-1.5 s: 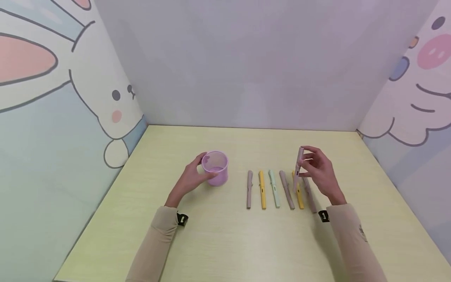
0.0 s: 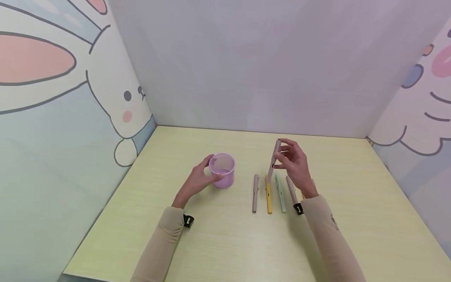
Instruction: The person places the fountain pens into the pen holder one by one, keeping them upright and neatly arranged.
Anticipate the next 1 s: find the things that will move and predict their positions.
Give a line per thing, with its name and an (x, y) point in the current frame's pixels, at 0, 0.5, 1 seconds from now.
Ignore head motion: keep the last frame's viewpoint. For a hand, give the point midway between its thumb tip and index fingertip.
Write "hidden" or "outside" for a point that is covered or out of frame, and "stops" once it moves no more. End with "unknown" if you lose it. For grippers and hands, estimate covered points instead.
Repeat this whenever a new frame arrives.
mauve fountain pen: (273, 161) (262, 159) (252, 155)
right hand: (279, 148) (268, 145) (259, 142)

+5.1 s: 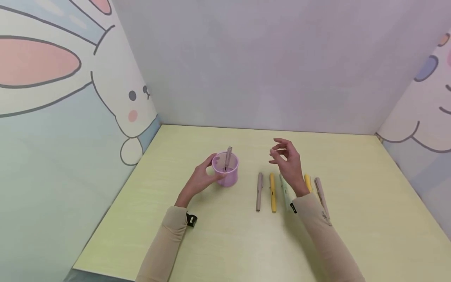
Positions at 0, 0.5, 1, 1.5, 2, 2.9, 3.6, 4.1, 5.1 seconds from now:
right hand: (274, 146) (287, 149) (295, 152) (302, 154) (310, 157) (326, 161) (333, 167) (333, 172) (328, 179)

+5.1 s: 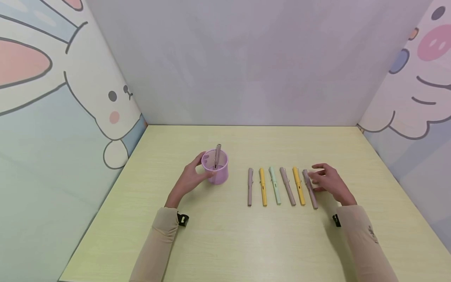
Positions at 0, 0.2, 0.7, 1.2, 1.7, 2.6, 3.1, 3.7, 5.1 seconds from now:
mauve fountain pen: (310, 189) (310, 189) (310, 189) (310, 189) (310, 189) (312, 191) (312, 191) (313, 188) (307, 172)
right hand: (314, 171) (313, 172) (311, 174) (310, 176) (308, 177) (311, 178) (312, 178) (314, 175) (313, 157)

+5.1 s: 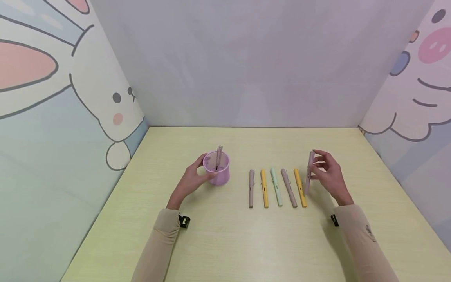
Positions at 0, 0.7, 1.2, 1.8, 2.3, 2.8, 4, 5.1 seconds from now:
mauve fountain pen: (309, 173) (302, 169) (295, 167) (289, 165) (283, 162) (276, 159) (257, 155) (241, 150)
right hand: (315, 158) (307, 155) (300, 153) (294, 152) (288, 148) (280, 146) (260, 142) (245, 136)

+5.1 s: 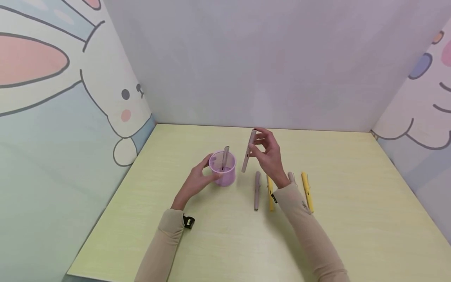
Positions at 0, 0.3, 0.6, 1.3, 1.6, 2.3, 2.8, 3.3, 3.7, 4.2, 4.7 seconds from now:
mauve fountain pen: (249, 151) (246, 149) (245, 148) (240, 148) (238, 149) (233, 154) (230, 158) (223, 163) stops
right hand: (253, 137) (251, 136) (249, 135) (245, 134) (244, 135) (237, 141) (236, 144) (246, 143) (256, 142) (268, 142) (278, 143)

